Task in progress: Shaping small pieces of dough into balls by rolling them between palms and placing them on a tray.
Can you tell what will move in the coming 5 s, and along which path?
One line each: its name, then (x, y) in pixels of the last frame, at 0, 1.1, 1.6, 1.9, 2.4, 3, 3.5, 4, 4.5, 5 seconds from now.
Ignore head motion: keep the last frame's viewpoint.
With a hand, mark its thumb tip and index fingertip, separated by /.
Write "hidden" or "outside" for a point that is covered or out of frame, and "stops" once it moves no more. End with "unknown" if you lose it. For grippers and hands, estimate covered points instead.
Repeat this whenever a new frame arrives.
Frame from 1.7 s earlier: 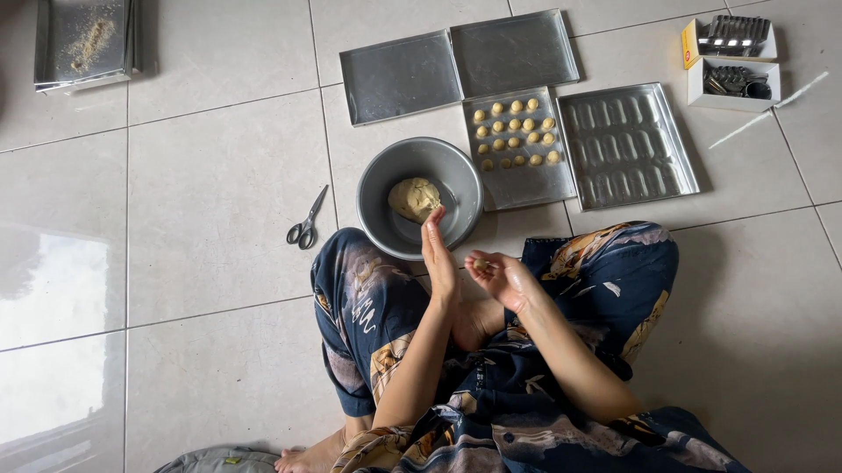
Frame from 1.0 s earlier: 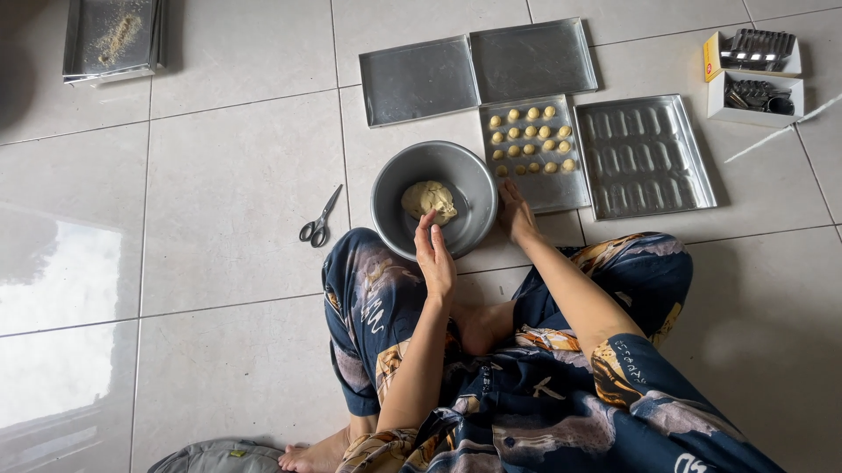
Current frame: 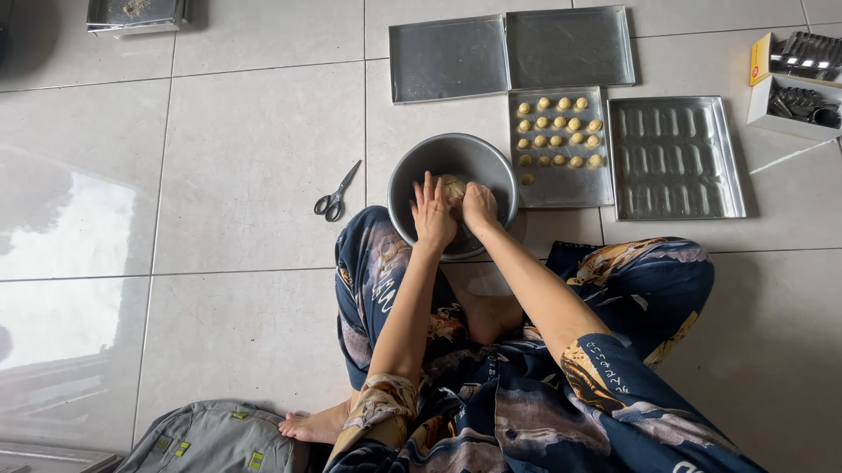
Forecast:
gray mixing bowl: (451, 196) (457, 205) (456, 205) (457, 207) (462, 206) stops
large lump of yellow dough: (451, 192) (455, 208) (433, 213) (441, 187) (447, 219) (447, 191) (447, 215) (448, 191) (451, 205) (444, 217)
left hand: (443, 222)/(440, 179) (436, 208)/(440, 172) (400, 199)/(396, 174) (406, 201)/(401, 177) stops
right hand: (456, 197)/(467, 197) (446, 192)/(479, 181) (451, 221)/(447, 197) (454, 200)/(443, 183) (463, 222)/(465, 198) (465, 206)/(452, 184) (457, 218)/(458, 195) (458, 203)/(453, 179) (458, 188)/(455, 165) (461, 224)/(445, 192)

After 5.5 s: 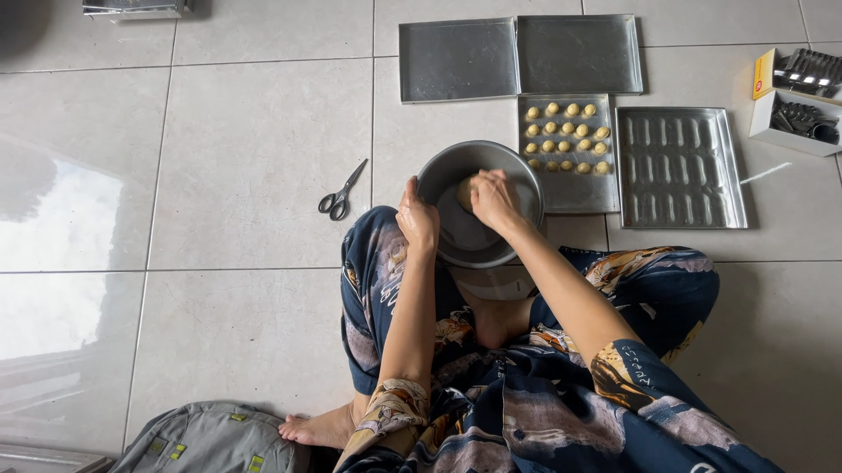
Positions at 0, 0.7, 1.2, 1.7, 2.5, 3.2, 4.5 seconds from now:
large lump of yellow dough: (468, 194) (459, 222) (470, 201) (467, 214) (466, 217) (449, 207) (462, 182)
left hand: (419, 201)/(416, 178) (420, 201)/(416, 178) (420, 200)/(416, 177) (420, 200)/(416, 176) (454, 215)/(455, 175) (414, 222)/(397, 181) (418, 213)/(407, 175)
right hand: (473, 194)/(472, 184) (474, 242)/(460, 212) (460, 239)/(461, 199) (459, 220)/(454, 205) (465, 248)/(463, 200) (463, 213)/(457, 181) (454, 195)/(457, 170)

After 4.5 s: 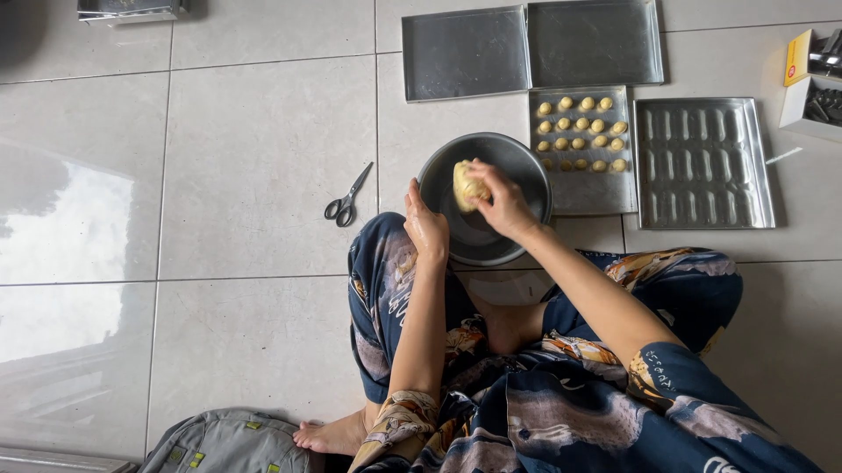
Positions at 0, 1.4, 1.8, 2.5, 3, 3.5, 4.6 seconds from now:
large lump of yellow dough: (470, 185) (467, 217) (477, 191) (460, 210) (475, 194) (466, 197) (478, 205)
left hand: (427, 216)/(414, 179) (429, 213)/(414, 177) (429, 213)/(418, 176) (430, 214)/(417, 177) (439, 212)/(421, 176) (432, 212)/(417, 177) (469, 219)/(477, 170)
right hand: (462, 198)/(464, 173) (464, 226)/(468, 191) (476, 227)/(474, 212) (468, 205)/(476, 171) (459, 215)/(462, 183) (452, 216)/(464, 175) (478, 213)/(483, 192)

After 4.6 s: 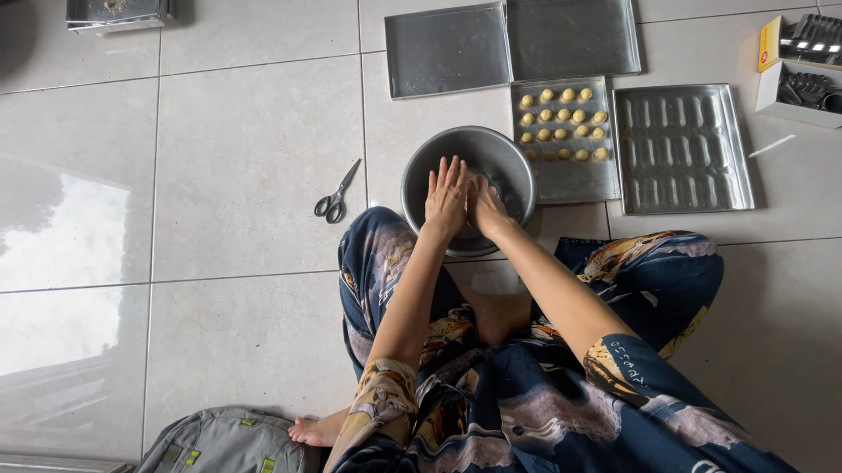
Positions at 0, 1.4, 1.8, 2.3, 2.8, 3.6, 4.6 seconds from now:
large lump of yellow dough: (466, 197) (445, 190) (445, 190) (448, 188) (451, 188) (450, 191) (445, 194)
left hand: (457, 211)/(462, 162) (468, 210)/(471, 173) (469, 207)/(476, 172) (470, 205)/(479, 168) (472, 203)/(484, 189) (468, 205)/(484, 184) (460, 190)/(465, 161)
right hand: (466, 204)/(470, 184) (470, 205)/(466, 193) (472, 195)/(474, 193) (474, 198)/(478, 198) (470, 198)/(475, 198) (477, 201)/(477, 199) (510, 216)/(515, 197)

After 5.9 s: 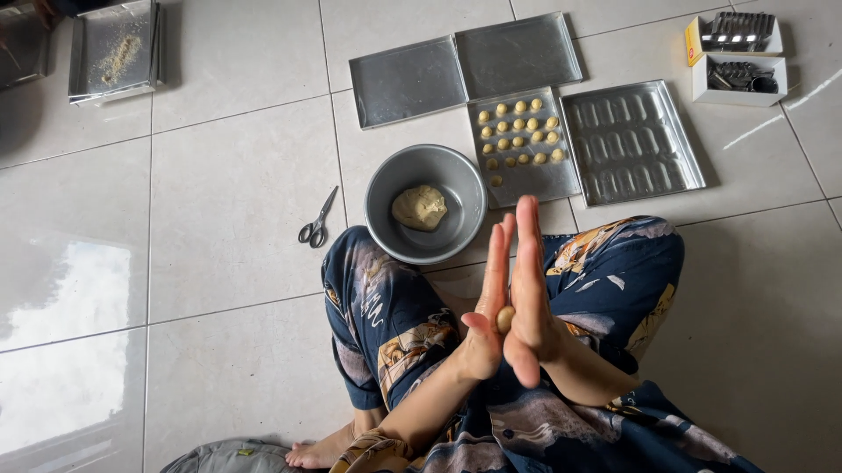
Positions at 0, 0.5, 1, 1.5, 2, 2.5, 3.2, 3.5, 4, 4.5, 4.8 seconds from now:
small yellow dough ball: (505, 319) (517, 323) (506, 323) (507, 315) (501, 315) (496, 315) (508, 336) (515, 347) (501, 340) (506, 330) (508, 325)
left hand: (469, 322)/(502, 230) (478, 359)/(524, 240) (472, 340)/(504, 232) (466, 359)/(507, 235) (441, 307)/(478, 200) (480, 275)/(506, 243) (410, 348)/(456, 225) (482, 360)/(517, 246) (469, 349)/(496, 231) (437, 330)/(473, 219) (483, 317)/(514, 231)
right hand: (541, 379)/(525, 236) (567, 408)/(546, 261) (553, 425)/(535, 280) (538, 374)/(530, 225) (504, 413)/(478, 293) (535, 429)/(503, 303) (498, 463)/(468, 368) (581, 461)/(602, 329) (552, 465)/(525, 334) (496, 445)/(474, 331) (542, 415)/(517, 286)

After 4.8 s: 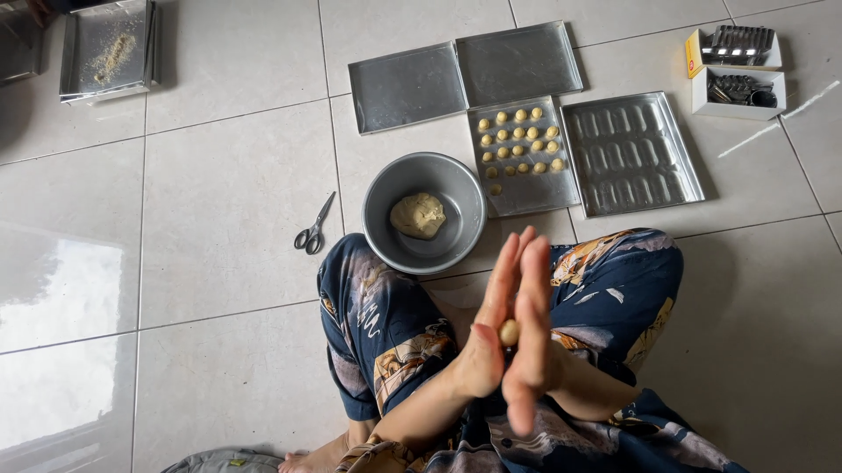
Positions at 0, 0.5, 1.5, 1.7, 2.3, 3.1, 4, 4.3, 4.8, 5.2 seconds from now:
left hand: (485, 324)/(515, 238) (460, 305)/(515, 233) (426, 370)/(469, 233) (475, 324)/(526, 238) (401, 339)/(445, 206) (426, 313)/(473, 205) (432, 275)/(508, 216) (475, 323)/(505, 228) (437, 299)/(500, 213) (458, 275)/(507, 216)
right hand: (542, 424)/(520, 294) (517, 417)/(502, 285) (502, 422)/(481, 315) (565, 464)/(578, 328) (478, 415)/(461, 305) (488, 438)/(468, 325) (513, 390)/(496, 272) (513, 424)/(498, 308) (489, 396)/(494, 285) (511, 263)/(517, 165)

